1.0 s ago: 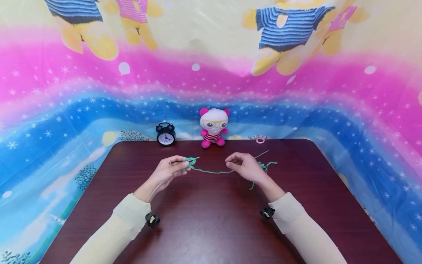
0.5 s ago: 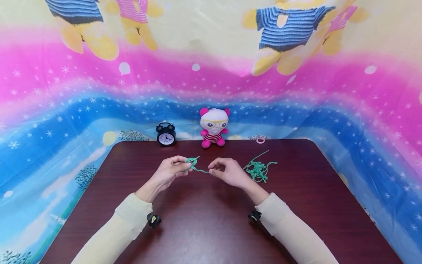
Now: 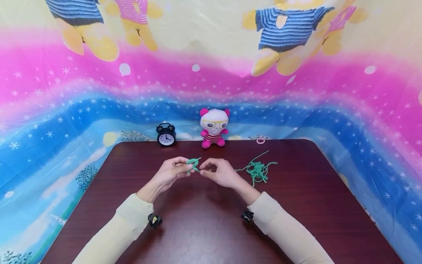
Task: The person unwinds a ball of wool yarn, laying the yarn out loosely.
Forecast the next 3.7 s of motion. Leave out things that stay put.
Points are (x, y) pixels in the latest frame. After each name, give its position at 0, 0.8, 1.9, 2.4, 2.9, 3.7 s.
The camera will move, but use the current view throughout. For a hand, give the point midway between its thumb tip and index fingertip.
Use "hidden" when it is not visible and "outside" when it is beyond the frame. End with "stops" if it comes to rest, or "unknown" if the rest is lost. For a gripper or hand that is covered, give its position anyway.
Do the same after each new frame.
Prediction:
right hand: (202, 172) (207, 169) (254, 138) (274, 134) (287, 133) (300, 130)

